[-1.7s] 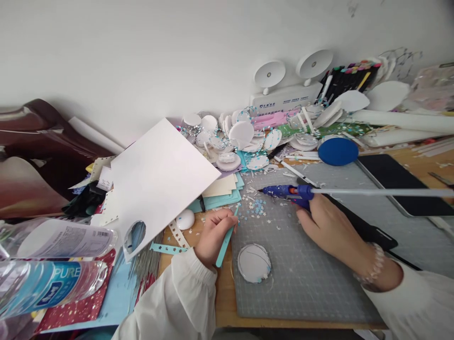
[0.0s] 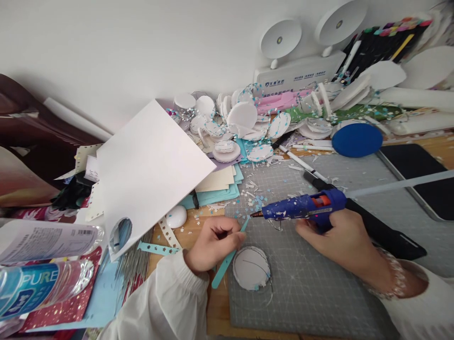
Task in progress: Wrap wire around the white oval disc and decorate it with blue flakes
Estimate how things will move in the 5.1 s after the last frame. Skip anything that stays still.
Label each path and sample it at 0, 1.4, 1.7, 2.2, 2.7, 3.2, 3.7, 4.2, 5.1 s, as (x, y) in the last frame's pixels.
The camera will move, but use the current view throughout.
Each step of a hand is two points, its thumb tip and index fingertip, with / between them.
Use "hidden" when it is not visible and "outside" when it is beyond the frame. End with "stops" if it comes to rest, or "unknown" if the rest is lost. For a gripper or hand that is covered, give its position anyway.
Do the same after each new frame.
white oval disc with wire: (251, 268) (251, 268) (251, 268) (251, 268) (253, 276) (257, 246) (257, 239) stops
teal tweezers: (229, 255) (237, 247) (240, 250) (308, 238) (308, 214) (313, 214) (309, 209) (300, 208) (297, 207)
blue hot glue gun: (306, 206) (393, 179) stops
left hand: (250, 234)/(228, 249) (239, 219)/(242, 238) (238, 219)/(218, 244) (251, 224)/(249, 238) (261, 259)/(253, 261) (250, 227)/(245, 239) stops
right hand: (302, 217)/(317, 229) (335, 259)/(310, 246) (250, 248)/(237, 239) (288, 223)/(279, 227) (295, 218)/(293, 218) (299, 217)/(301, 221) (292, 214)/(294, 215) (284, 214)/(287, 214) (282, 211)/(285, 212)

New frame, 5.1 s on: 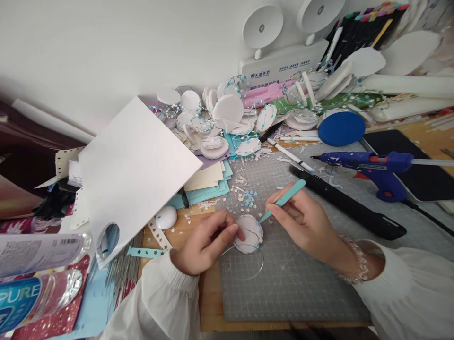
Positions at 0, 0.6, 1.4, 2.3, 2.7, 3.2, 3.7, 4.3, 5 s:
white oval disc with wire: (248, 234) (246, 234) (248, 235) (238, 241) (231, 239) (235, 235) (239, 236) (245, 252) (245, 252)
teal tweezers: (283, 200) (285, 197) (283, 202) (293, 190) (291, 190) (284, 201) (277, 202) (293, 194) (281, 212)
left hand: (237, 226)/(236, 238) (234, 230)/(234, 242) (231, 227)/(235, 240) (234, 221)/(232, 222) (233, 218)/(233, 218) (235, 218)/(240, 213) (240, 226)/(248, 221) (235, 226)/(252, 225) (246, 233)/(247, 231)
right hand: (269, 205)/(272, 206) (270, 200)/(275, 204) (267, 208)/(272, 208) (282, 192)/(283, 193) (275, 196)/(279, 194) (274, 202)/(273, 205) (270, 205)/(270, 210) (278, 199)/(282, 199) (269, 216)/(272, 215)

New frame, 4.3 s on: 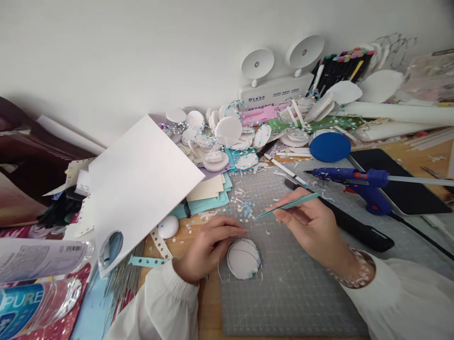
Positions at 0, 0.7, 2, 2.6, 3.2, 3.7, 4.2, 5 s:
teal tweezers: (287, 205) (276, 221) (275, 218) (269, 274) (213, 258) (213, 263) (216, 265) (222, 271)
blue hot glue gun: (356, 180) (356, 180) (356, 180) (356, 180) (356, 180) (356, 180) (395, 169) (291, 214)
left hand: (235, 235)/(251, 234) (245, 241)/(246, 239) (245, 239)/(245, 242) (232, 230)/(239, 250) (221, 227)/(221, 247) (224, 231)/(222, 249) (227, 233)/(224, 251) (239, 244)/(226, 261)
right hand: (274, 209)/(278, 209) (265, 225)/(269, 224) (266, 219)/(270, 221) (266, 256)/(249, 259) (293, 247)/(277, 249) unknown

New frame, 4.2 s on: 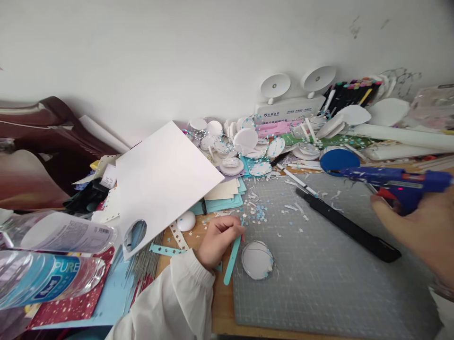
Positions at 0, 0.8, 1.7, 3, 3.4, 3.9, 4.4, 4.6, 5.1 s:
teal tweezers: (233, 255) (239, 259) (240, 259) (240, 257) (244, 253) (258, 255) (303, 217) (301, 220) (307, 217)
blue hot glue gun: (401, 182) (304, 213) (305, 215) (309, 194) stops
left hand: (244, 228)/(240, 244) (256, 237)/(242, 252) (257, 238)/(240, 251) (254, 235)/(247, 251) (245, 224)/(238, 243) (245, 219)/(236, 243) (256, 228)/(256, 236) (261, 243)/(260, 243) (258, 236)/(257, 239)
right hand: (369, 196)/(390, 201) (300, 224)/(315, 240) (303, 224)/(319, 243) (306, 205)/(315, 201) (314, 242)/(307, 236) (258, 237)/(246, 236) (288, 224)/(290, 220) (286, 226)/(290, 226) (293, 221)/(299, 223)

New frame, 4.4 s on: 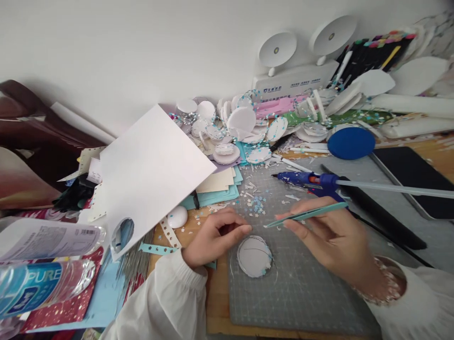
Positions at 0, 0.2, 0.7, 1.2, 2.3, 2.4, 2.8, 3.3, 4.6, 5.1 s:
white oval disc with wire: (255, 256) (255, 256) (257, 250) (253, 249) (261, 251) (261, 251) (261, 251) (260, 248) (254, 244) (256, 243)
left hand: (252, 227)/(252, 233) (258, 242)/(256, 242) (254, 235)/(253, 238) (248, 228)/(256, 241) (252, 241)/(266, 246) (252, 242)/(267, 246) (252, 242)/(266, 247) (250, 242)/(264, 244) (238, 228)/(257, 236) (243, 231)/(260, 237)
right hand: (289, 222)/(292, 219) (287, 224)/(292, 225) (295, 219)/(302, 222) (297, 220)/(305, 224) (293, 224)/(300, 228) (292, 224)/(300, 228) (293, 224)/(302, 225) (285, 219)/(293, 217) (293, 214)/(299, 210) (289, 217)/(294, 216)

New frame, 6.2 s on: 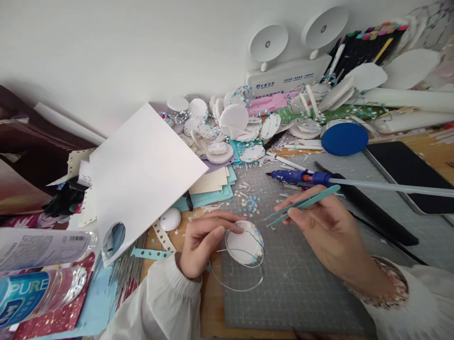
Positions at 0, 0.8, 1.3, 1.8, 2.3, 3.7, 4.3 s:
white oval disc with wire: (245, 243) (244, 247) (252, 264) stops
teal tweezers: (304, 204) (300, 222) (289, 221) (291, 223) (281, 221) (291, 217) (281, 218)
left hand: (224, 229)/(245, 235) (236, 232)/(249, 242) (243, 236)/(253, 239) (240, 226)/(246, 224) (236, 221)/(241, 224) (236, 220)/(241, 218) (242, 227)/(243, 227)
right hand: (289, 212)/(293, 207) (279, 218)/(283, 223) (272, 217)/(274, 223) (273, 220)/(277, 225) (269, 217)/(272, 224) (272, 214)/(277, 218) (271, 219)/(283, 222)

